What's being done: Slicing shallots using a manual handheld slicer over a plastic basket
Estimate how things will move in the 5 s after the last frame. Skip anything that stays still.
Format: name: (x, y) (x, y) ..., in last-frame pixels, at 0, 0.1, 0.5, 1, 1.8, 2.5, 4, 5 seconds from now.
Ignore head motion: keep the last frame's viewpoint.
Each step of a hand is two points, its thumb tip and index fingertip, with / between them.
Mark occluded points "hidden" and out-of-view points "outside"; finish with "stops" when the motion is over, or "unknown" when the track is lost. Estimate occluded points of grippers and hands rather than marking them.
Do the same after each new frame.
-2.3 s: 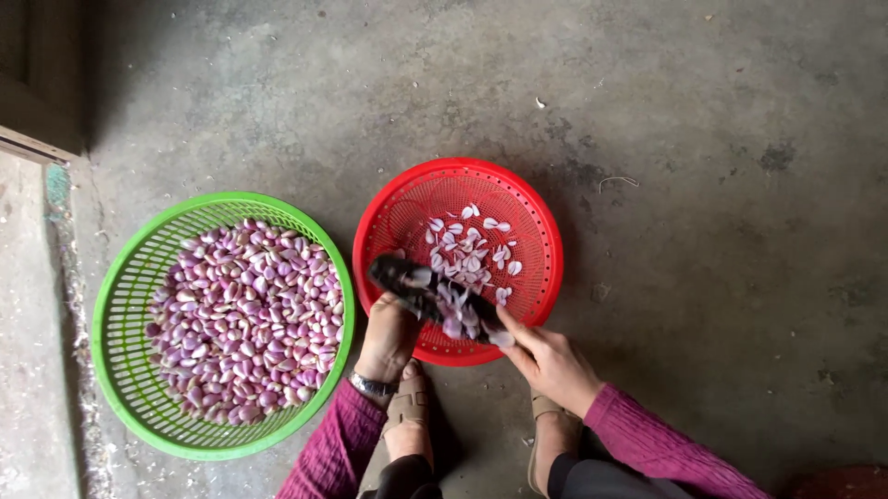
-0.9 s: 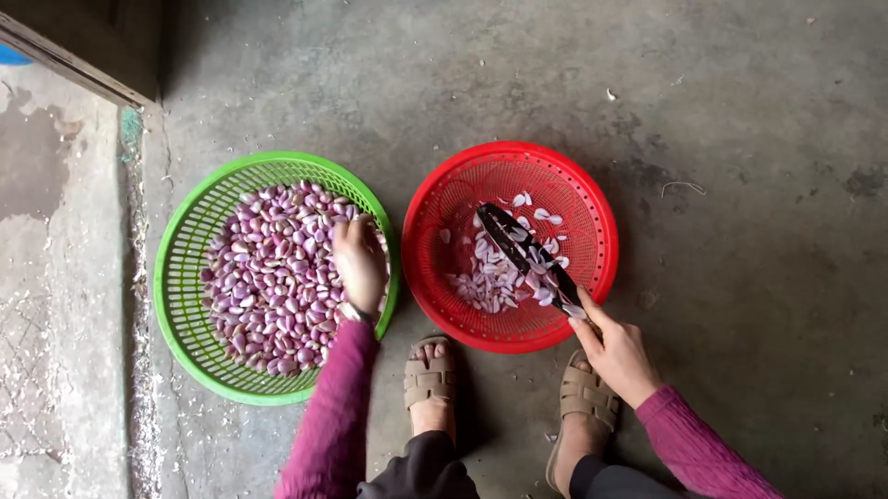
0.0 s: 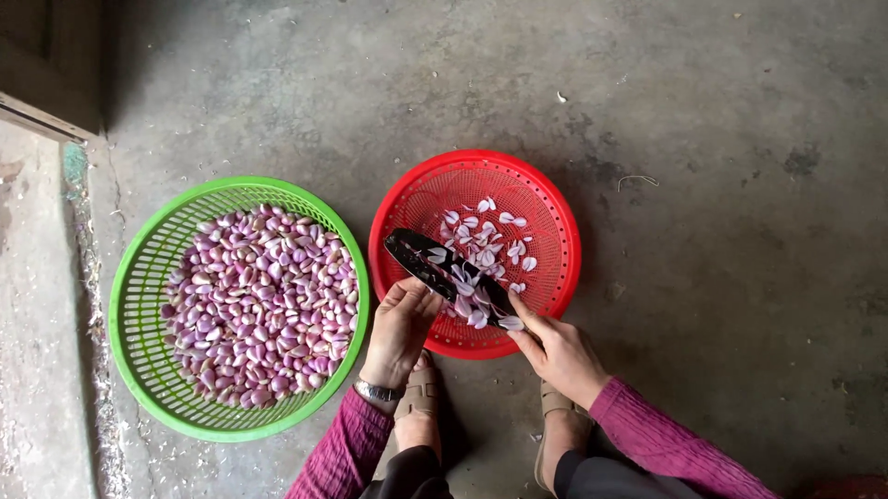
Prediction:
black handheld slicer: (452, 279) (451, 282) (462, 273) (454, 288) (460, 285) (473, 283) (461, 267) (461, 276)
left hand: (421, 283)/(422, 283) (421, 281)/(421, 277) (450, 290)/(454, 282) (442, 270)/(452, 274) (434, 267)/(444, 278) (451, 288)/(439, 281) (442, 290)/(444, 284) (439, 270)/(441, 275)

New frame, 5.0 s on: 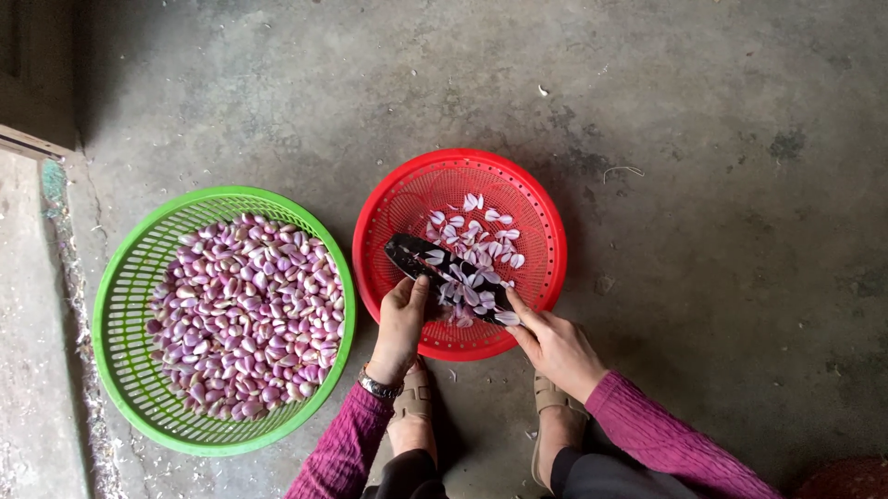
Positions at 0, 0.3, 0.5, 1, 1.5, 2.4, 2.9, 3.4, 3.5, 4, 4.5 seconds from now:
black handheld slicer: (451, 279) (447, 285) (449, 283) (452, 291) (489, 255) (439, 283) (450, 273) (445, 292) (447, 286) stops
left hand: (427, 274)/(430, 278) (423, 272)/(427, 271) (423, 271)/(423, 271) (427, 273)/(420, 270) (329, 269)/(334, 258) (418, 289)/(420, 286) (443, 292)/(444, 287) (427, 303)/(429, 298) (433, 298)/(436, 294) (435, 274)/(446, 282) (432, 279)/(435, 281)
right hand: (510, 330)/(503, 295) (512, 333)/(503, 297) (512, 332)/(503, 297) (513, 336)/(505, 300) (528, 315)/(518, 327) (498, 328)/(492, 308) (508, 328)/(505, 309) (510, 335)/(505, 316) (510, 333)/(505, 314) (511, 328)/(510, 307) (509, 330)/(510, 308)

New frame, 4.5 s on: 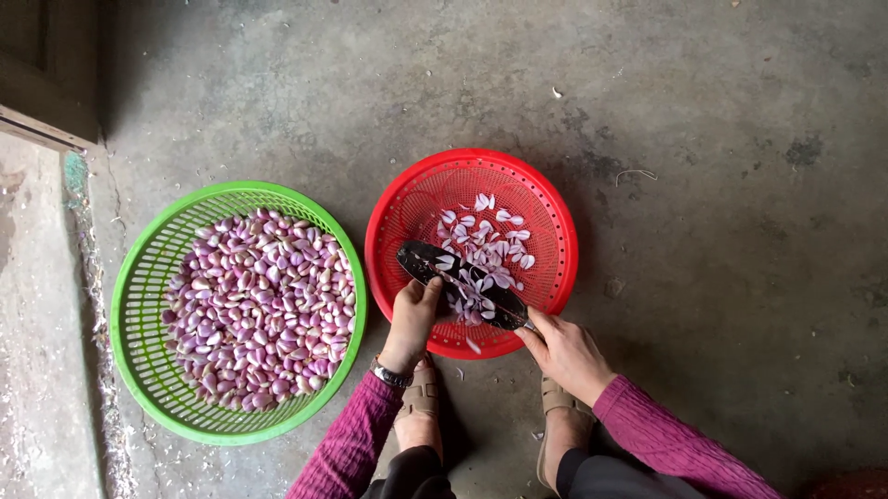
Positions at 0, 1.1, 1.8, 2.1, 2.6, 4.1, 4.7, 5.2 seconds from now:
black handheld slicer: (463, 284) (489, 262) (480, 265) (470, 265) (467, 257) (462, 257) (454, 280) (461, 270)
left hand: (442, 277)/(446, 280) (458, 328)/(447, 324) (464, 407)/(473, 377) (423, 321)/(416, 313) (338, 266)/(332, 253) (456, 288)/(458, 281) (435, 270)/(443, 268) (438, 262)/(443, 261)
right hand: (518, 330)/(520, 309) (536, 316)/(539, 302) (532, 319)/(533, 306) (526, 310)/(527, 301) (520, 298)/(523, 292) (519, 313)/(515, 295) (517, 325)/(517, 309) (520, 317)/(520, 299)

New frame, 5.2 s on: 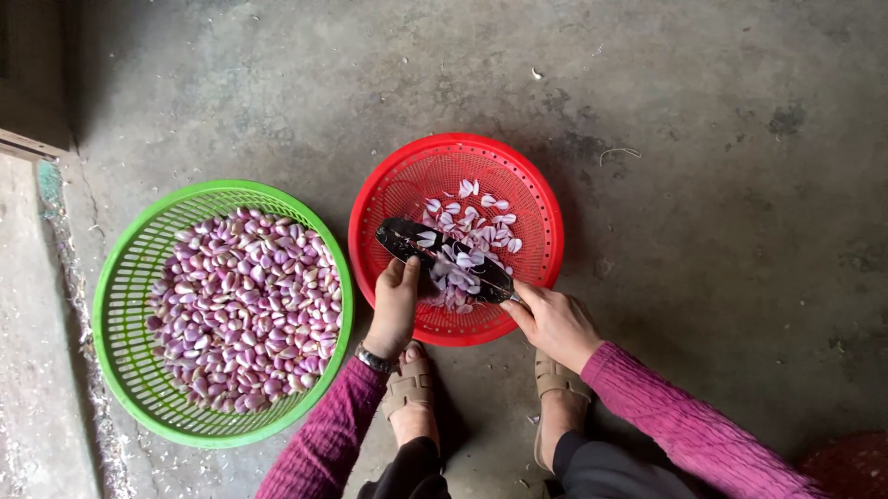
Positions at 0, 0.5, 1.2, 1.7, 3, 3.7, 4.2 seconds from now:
black handheld slicer: (447, 261) (449, 266) (471, 245) (435, 262) (439, 253) (442, 270) (443, 269)
peeled purple shallot: hidden hidden hidden (370, 259) (437, 282) hidden hidden
left hand: (422, 254)/(428, 253) (422, 257)/(423, 254) (315, 270)/(312, 265) (365, 255)/(365, 252) (426, 275)/(427, 275) (413, 255)/(418, 257) (415, 255)/(401, 249)
right hand: (508, 305)/(508, 286) (510, 310)/(512, 291) (525, 293)/(525, 279) (498, 307)/(498, 289) (500, 301)/(501, 285) (504, 310)/(503, 291) (502, 309)/(503, 290)

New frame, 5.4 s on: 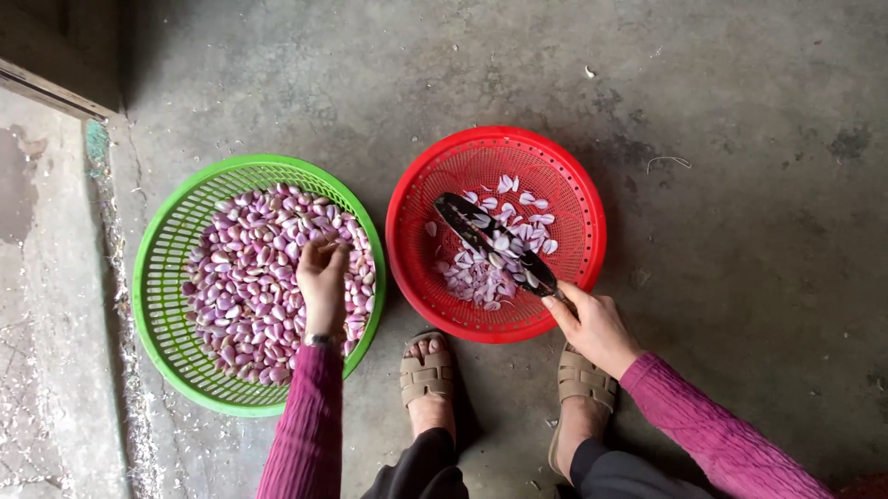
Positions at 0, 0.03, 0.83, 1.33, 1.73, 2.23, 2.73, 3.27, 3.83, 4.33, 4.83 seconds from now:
black handheld slicer: (497, 244) (493, 245) (473, 246) (474, 259) (475, 263) (515, 236) (503, 244) (490, 246) (461, 264) (477, 254) (477, 260)
peeled purple shallot: (330, 244) (342, 245) (470, 272) hidden hidden hidden hidden hidden hidden hidden hidden
peeled purple shallot: hidden hidden hidden hidden hidden hidden hidden (340, 250) (407, 262) (466, 272) hidden
left hand: (353, 250)/(347, 243) (356, 247)/(351, 242) (454, 266)/(454, 264) (440, 244)/(446, 244) (443, 247)/(443, 239) (359, 265)/(363, 253) (347, 278)/(348, 276) (362, 257)/(347, 238) (440, 256)/(435, 246) (459, 268)/(462, 260) (452, 256)/(450, 252)
right hand: (547, 300)/(546, 287) (544, 302)/(543, 289) (529, 308)/(528, 292) (533, 309)/(533, 292) (535, 312)/(536, 296) (562, 294)/(566, 282) (553, 296)/(555, 286) (545, 301)/(542, 291) (521, 313)/(515, 295) (530, 310)/(526, 298) (532, 309)/(533, 297)

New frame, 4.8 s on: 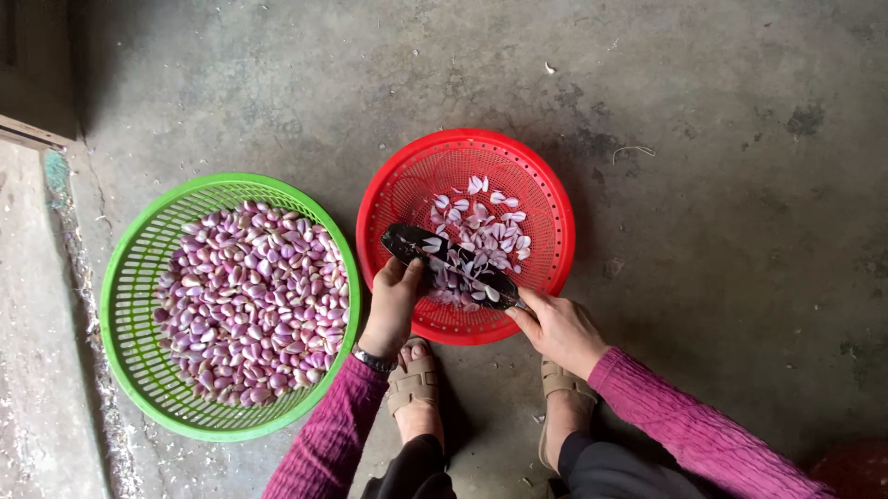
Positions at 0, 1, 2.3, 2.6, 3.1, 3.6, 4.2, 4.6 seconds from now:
black handheld slicer: (452, 266) (454, 270) (434, 273) (432, 281) (446, 269) (449, 257) (446, 269) (449, 269)
peeled purple shallot: hidden hidden (364, 278) (395, 281) (445, 287) (448, 282) hidden hidden
left hand: (427, 264)/(425, 259) (420, 254)/(422, 248) (366, 278)/(361, 266) (410, 268)/(406, 260) (438, 286)/(441, 284) (435, 285)/(438, 282) (416, 256)/(422, 256) (419, 260)/(426, 259)
right hand: (510, 310)/(510, 298) (513, 313)/(515, 297) (498, 320)/(494, 307) (495, 323)/(491, 307) (505, 313)/(500, 302) (505, 310)/(505, 307) (504, 312)/(507, 300) (506, 312)/(509, 299)

